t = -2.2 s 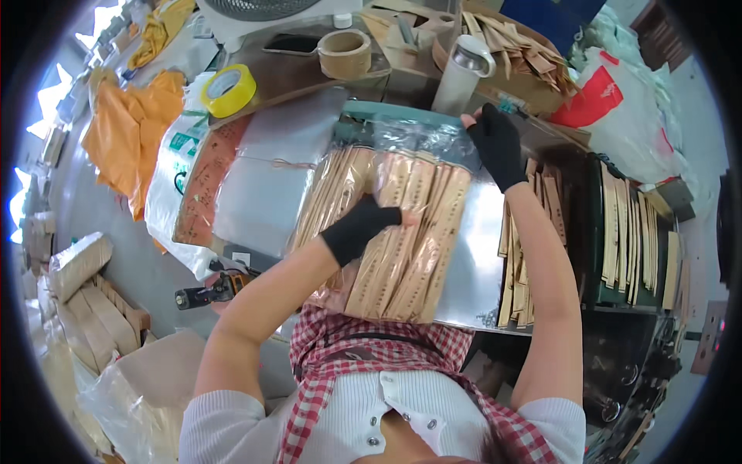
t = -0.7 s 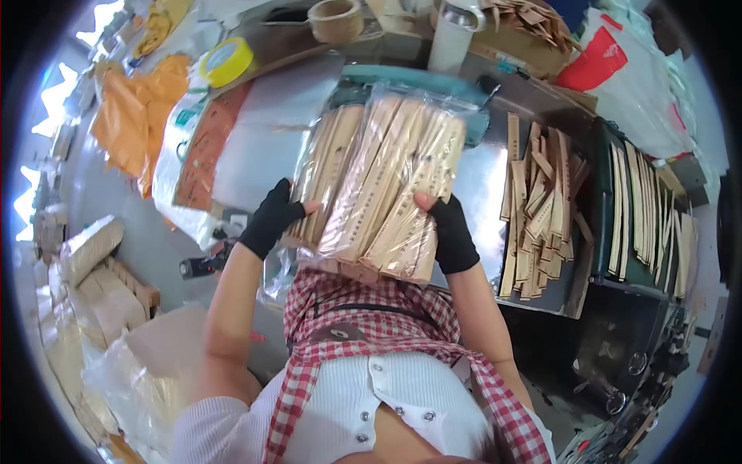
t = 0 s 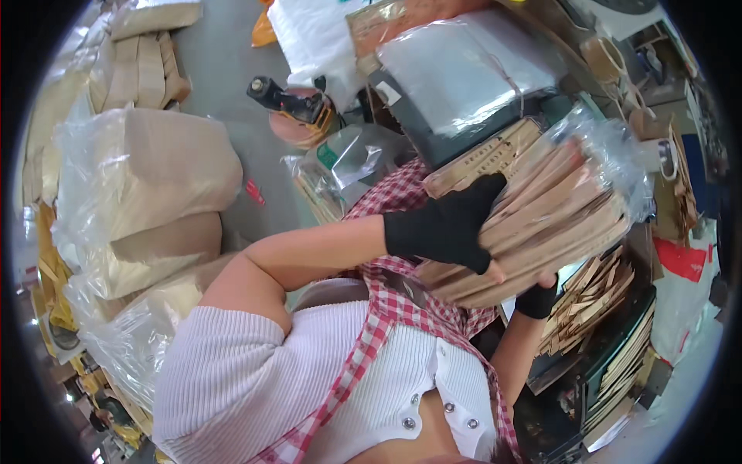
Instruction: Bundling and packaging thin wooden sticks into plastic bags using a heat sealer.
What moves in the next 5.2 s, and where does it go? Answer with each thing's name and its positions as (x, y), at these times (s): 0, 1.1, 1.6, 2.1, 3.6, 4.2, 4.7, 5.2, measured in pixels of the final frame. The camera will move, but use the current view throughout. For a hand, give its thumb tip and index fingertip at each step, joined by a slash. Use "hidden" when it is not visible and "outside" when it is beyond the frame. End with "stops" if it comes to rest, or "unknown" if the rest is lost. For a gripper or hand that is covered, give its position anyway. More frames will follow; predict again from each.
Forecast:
clear pack of paper-sleeved sticks: (545, 220) (311, 113) (352, 132) (250, 204) hidden hidden hidden hidden
clear pack of paper-sleeved sticks: (533, 197) (299, 106) (329, 93) (253, 186) hidden hidden hidden hidden
bundle of paper-sleeved sticks: (586, 299) (586, 299) (586, 299) (586, 299) (586, 299) (586, 299) (582, 300) (566, 300)
large clear bag with green print: (348, 168) (348, 168) (296, 193) (310, 173) (344, 194) (336, 130) hidden hidden
left hand: (494, 277)/(498, 179) (260, 103)/(280, 97) (242, 105)/(256, 107) (249, 165)/(246, 154) (303, 191)/(308, 182) (257, 129)/(252, 128) (548, 256)/(573, 237) (590, 289)/(588, 269)
right hand: (536, 277)/(527, 234) (291, 177)/(318, 142) (321, 172)/(335, 149) (282, 230)/(282, 195) (311, 199)/(305, 191) (351, 146)/(358, 136) (604, 293)/(611, 307) (592, 305)/(588, 316)

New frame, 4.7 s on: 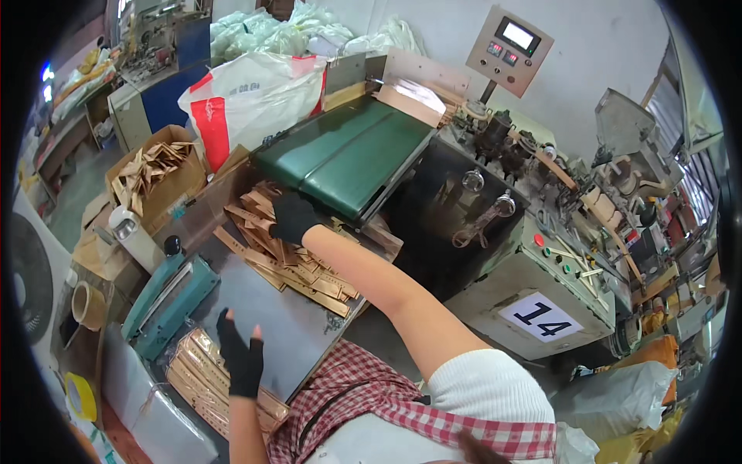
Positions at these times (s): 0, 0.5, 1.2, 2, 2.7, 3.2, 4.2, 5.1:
bundle of paper-sleeved sticks: (284, 249) (297, 253) (286, 315) (288, 335) (275, 351) (274, 344) (204, 321) (250, 419)
left hand: (256, 331)/(229, 311) (276, 233)/(262, 237) (274, 346)/(248, 319) (252, 346)/(249, 350) (257, 334)/(239, 326) (244, 328)/(253, 325) (236, 336)/(158, 299) (206, 412)/(194, 399)
right hand: (268, 229)/(279, 206) (288, 225)/(303, 214) (292, 307)/(291, 293) (284, 322)/(282, 312) (277, 335)/(281, 309) (260, 329)/(256, 322) (221, 361)/(200, 274) (213, 399)/(200, 396)

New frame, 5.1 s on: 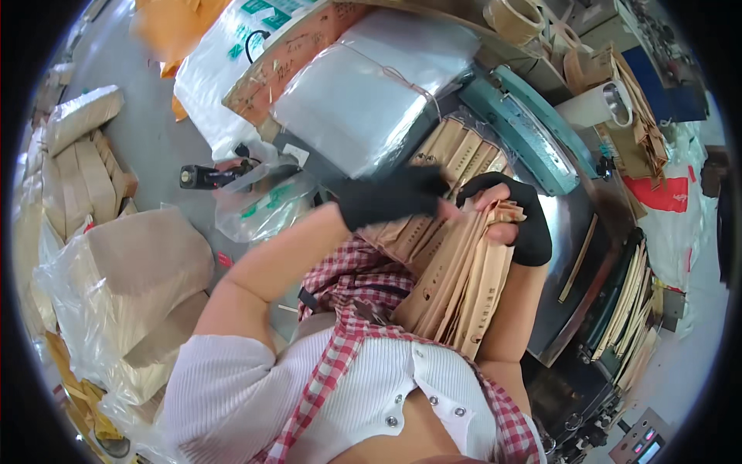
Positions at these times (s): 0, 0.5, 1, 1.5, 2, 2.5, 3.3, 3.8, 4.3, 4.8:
bundle of paper-sleeved sticks: (461, 278) (461, 269) (462, 261) (480, 268) (466, 270) (480, 240) (591, 250) (586, 303) (503, 233) (485, 178)
small clear plastic bag: (371, 99) (367, 94) (395, 110) (453, 162) (503, 223) (507, 223) (606, 259) (608, 322) (540, 240) (499, 174)
teal heat sealer lever: (547, 116) (547, 116) (547, 116) (547, 116) (547, 116) (547, 116) (547, 116) (547, 116) (547, 116) (541, 100)
left hand: (445, 200)/(453, 178) (363, 109)/(358, 105) (421, 122)/(419, 131) (473, 130)/(466, 126) (480, 299)/(488, 294) (441, 246)/(447, 236) (623, 180)/(625, 181) (595, 242)/(588, 255) (479, 263)/(500, 224) (503, 156)/(500, 150)
right hand: (492, 240)/(481, 207) (499, 209)/(492, 193) (486, 196)/(480, 180) (504, 217)/(498, 197) (477, 270)/(468, 254) (483, 273)/(498, 264) (636, 278)/(642, 272) (617, 316)/(652, 299) (590, 219)/(610, 203) (600, 123)/(608, 121)

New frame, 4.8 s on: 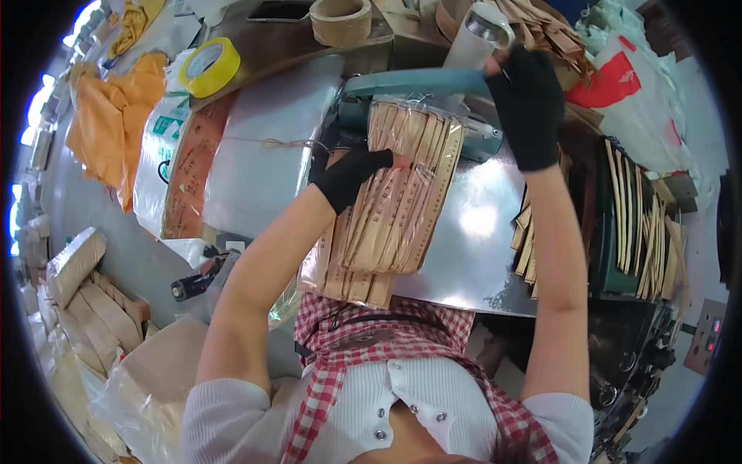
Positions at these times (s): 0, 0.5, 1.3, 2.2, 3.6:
clear pack of paper-sleeved sticks: (339, 261) (339, 261) (359, 235) (283, 268) (262, 316)
bundle of paper-sleeved sticks: (402, 188) (397, 192) (371, 223) (292, 274) (262, 323)
small clear plastic bag: (402, 183) (397, 188) (373, 214) (286, 261) (262, 323)
large clear bag with green print: (272, 302) (272, 302) (272, 302) (272, 302) (255, 314)
teal heat sealer lever: (417, 81) (422, 98) (430, 91) stops
left hand: (407, 159)/(409, 150) (338, 199)/(323, 181) (329, 217)/(338, 211) (268, 314)/(252, 274) (201, 333)/(205, 334)
right hand: (492, 65)/(502, 57) (484, 131)/(514, 116) (405, 221)/(416, 202) (317, 285)/(311, 251) (272, 321)/(267, 305)

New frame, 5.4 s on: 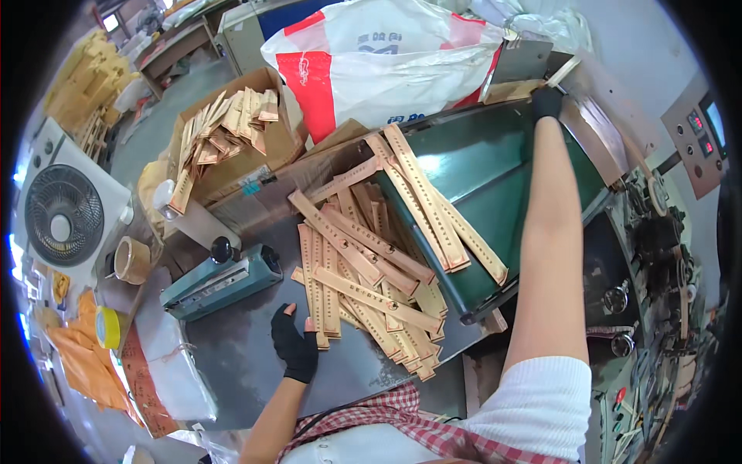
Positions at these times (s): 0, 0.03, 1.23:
single paper-sleeved stick: (562, 72) (574, 65) (294, 319)
left hand: (304, 320)/(290, 306) (305, 320)/(292, 306) (296, 367)/(298, 356)
right hand: (525, 90)/(531, 89) (541, 82)/(544, 81) (370, 239)/(362, 226)

